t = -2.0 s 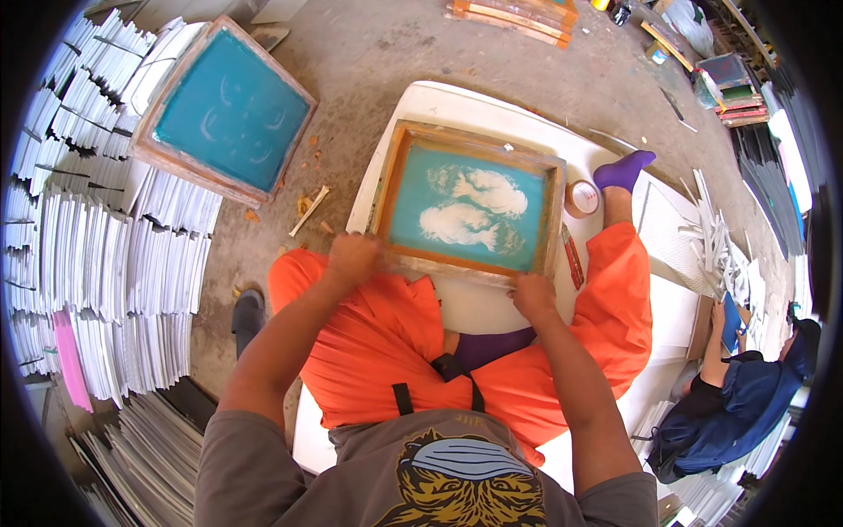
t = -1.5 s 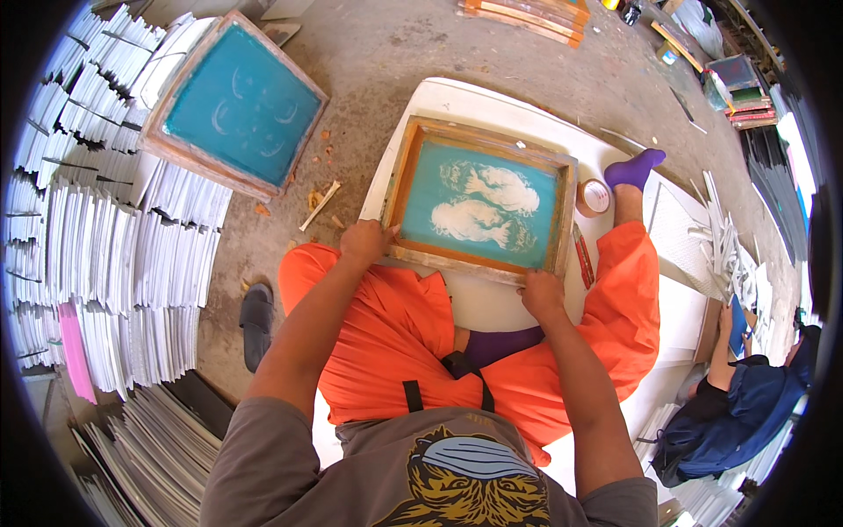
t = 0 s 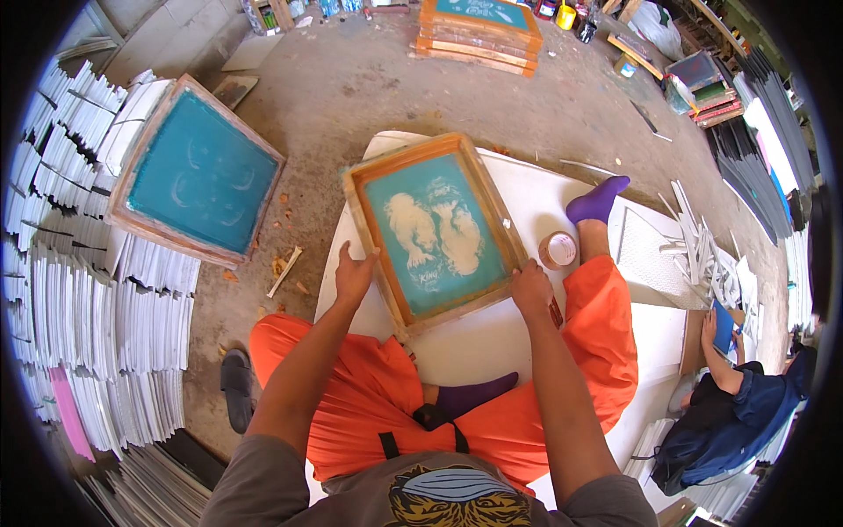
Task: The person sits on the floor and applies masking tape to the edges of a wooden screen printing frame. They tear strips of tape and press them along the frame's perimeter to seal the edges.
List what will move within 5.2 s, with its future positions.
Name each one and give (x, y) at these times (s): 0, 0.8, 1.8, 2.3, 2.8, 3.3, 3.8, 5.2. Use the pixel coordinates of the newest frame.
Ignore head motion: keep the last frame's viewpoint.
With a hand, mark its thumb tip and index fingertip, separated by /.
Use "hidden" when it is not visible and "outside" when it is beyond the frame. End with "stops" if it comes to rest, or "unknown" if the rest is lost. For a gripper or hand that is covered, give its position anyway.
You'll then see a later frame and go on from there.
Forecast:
left hand: (378, 252)/(349, 246) (385, 282)/(359, 266) (374, 244)/(353, 240) (395, 252)/(375, 233) (381, 255)/(376, 230) unknown
right hand: (514, 272)/(530, 264) (501, 293)/(518, 290) (495, 302)/(511, 296) (494, 303)/(511, 297) (406, 245)/(409, 220) (396, 217)/(398, 200) (394, 189)/(396, 173) (397, 207)/(398, 215)

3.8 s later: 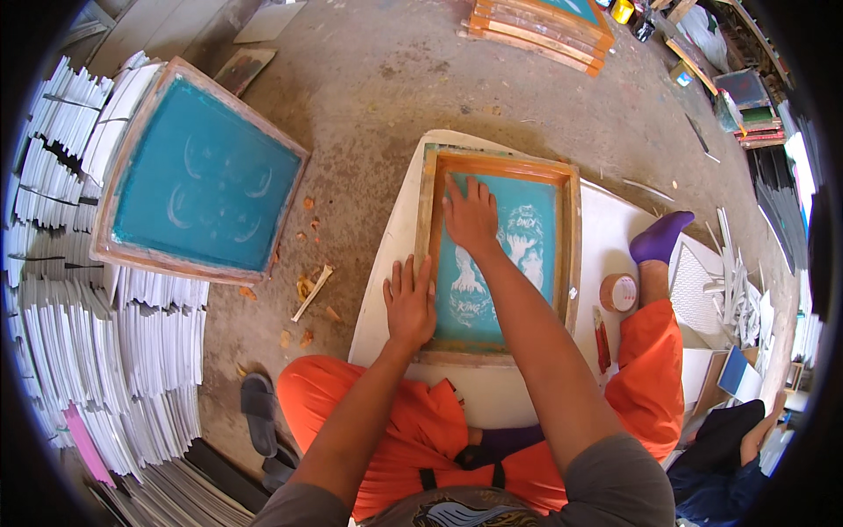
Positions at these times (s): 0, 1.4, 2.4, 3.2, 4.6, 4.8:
right hand: (446, 202)/(450, 182) (447, 221)/(447, 230) (443, 281)/(443, 288) (444, 209)/(441, 218) (434, 327)/(439, 325) (435, 326)/(440, 322)

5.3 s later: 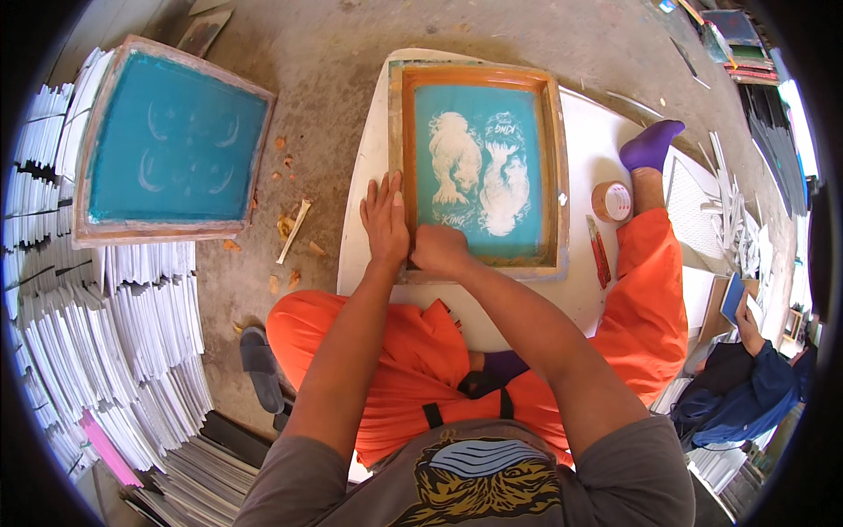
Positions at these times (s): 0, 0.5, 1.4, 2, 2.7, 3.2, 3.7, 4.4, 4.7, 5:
roll of brown tape: (611, 200) (611, 200) (611, 200) (616, 200) (618, 230) (592, 335) (580, 421) (585, 419) (582, 465) (577, 460)
small thin metal blade: hidden hidden (438, 196) (587, 223) (624, 265) (607, 331) (608, 364) (604, 430) (605, 408) (603, 399)
left hand: (397, 197)/(397, 173) (397, 197)/(398, 172) (398, 195)/(398, 171) (398, 193)/(394, 174) (579, 259)/(585, 233) (523, 281)/(562, 213) (526, 374)/(558, 306) (519, 391)/(532, 307) (549, 427)/(542, 360) (553, 417)/(543, 361)
right hand: (420, 253)/(424, 250) (417, 255)/(426, 250) (446, 202)/(446, 202) (596, 214)/(608, 200) (604, 257)/(613, 238) (581, 328)/(586, 306) (620, 381)/(643, 364) (595, 426)/(617, 422) (592, 419)/(607, 403) (595, 410)/(603, 396)

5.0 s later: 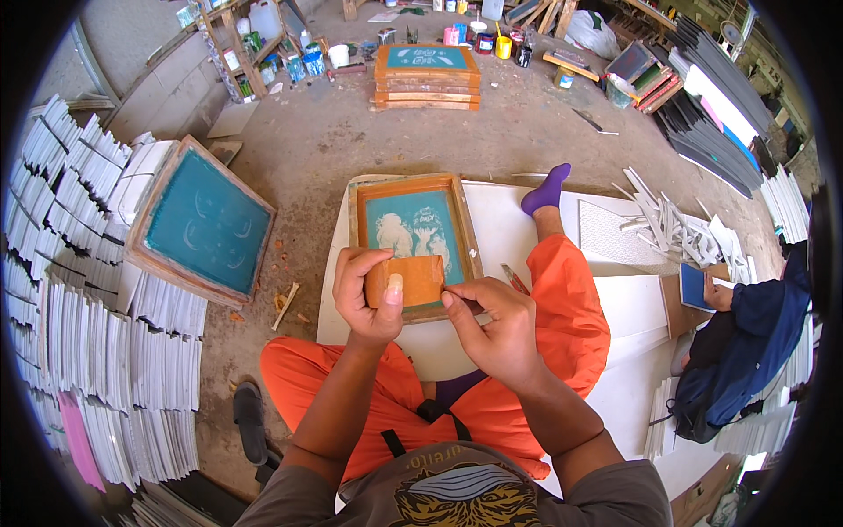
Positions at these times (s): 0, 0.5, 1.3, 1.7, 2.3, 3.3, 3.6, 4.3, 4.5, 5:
roll of brown tape: (406, 281) (407, 285) (409, 287) (413, 290) (415, 288) (419, 294) (418, 294) (421, 295) (424, 298) (433, 299)
left hand: (401, 282)/(386, 252) (410, 287)/(391, 258) (410, 288)/(393, 261) (417, 291)/(398, 265) (392, 285)/(392, 263) (393, 293)/(394, 271) (403, 295)/(397, 273) (388, 291)/(399, 272) (386, 290)/(403, 273) (393, 281)/(415, 272)
right hand: (449, 299)/(454, 292) (449, 298)/(452, 296) (455, 300)/(458, 300) (454, 303)/(459, 303) (457, 299)/(459, 293) (457, 293)/(460, 282) (454, 299)/(458, 291) (453, 289)/(452, 275) (451, 290)/(451, 281) (455, 289)/(461, 285)

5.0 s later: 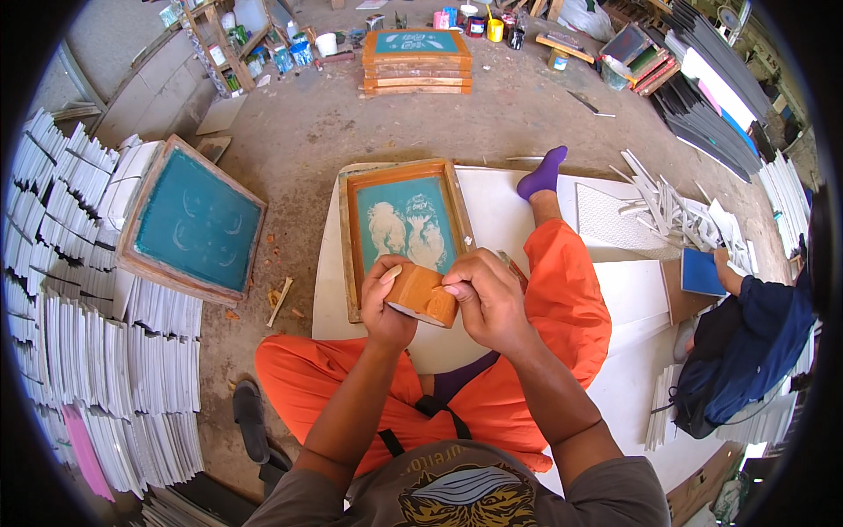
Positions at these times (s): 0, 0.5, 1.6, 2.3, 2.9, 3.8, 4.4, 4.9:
roll of brown tape: (423, 295) (426, 293) (423, 280) (431, 282) (434, 284) (434, 283) (434, 279) (426, 274)
left hand: (382, 275)/(406, 265) (391, 269)/(412, 260) (388, 265)/(401, 253) (396, 260)/(412, 254) (398, 260)/(422, 252) (402, 258)/(426, 250) (396, 258)/(415, 248) (388, 263)/(398, 253)
right hand: (447, 283)/(453, 279) (451, 286)/(448, 271) (451, 291)/(463, 272) (456, 273)/(462, 271) (465, 279)/(467, 279) (458, 279)/(458, 279) (466, 263)/(466, 253) (459, 286)/(464, 273)

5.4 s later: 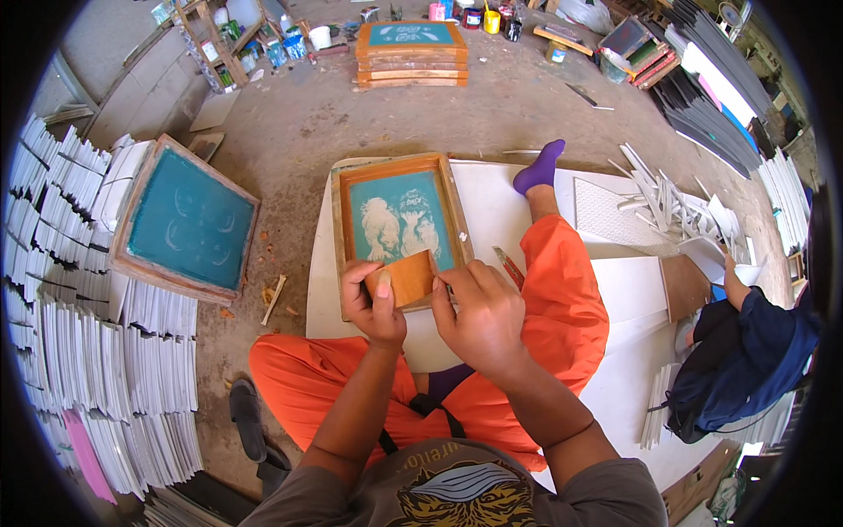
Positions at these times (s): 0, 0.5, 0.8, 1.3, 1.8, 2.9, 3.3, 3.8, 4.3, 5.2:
roll of brown tape: (402, 281) (393, 272) (397, 276) (389, 272) (372, 274) (315, 276) (277, 303) (269, 307) (281, 295) (264, 297)
left hand: (382, 281)/(379, 265) (362, 283)/(358, 264) (362, 287)/(358, 265) (346, 281)/(353, 260) (338, 284)/(337, 264) (277, 288)/(282, 276) (244, 303)/(250, 292) (252, 281)/(257, 275) (262, 274)/(269, 272) (231, 284)/(243, 277)
right hand: (442, 283)/(449, 283) (455, 283)/(462, 280) (449, 289)/(449, 282) (437, 306)/(432, 297) (415, 289)/(417, 277) (392, 280)/(380, 284) (297, 272)/(294, 270) (257, 271)/(262, 258) (268, 258)/(270, 251) (254, 244)/(269, 246)

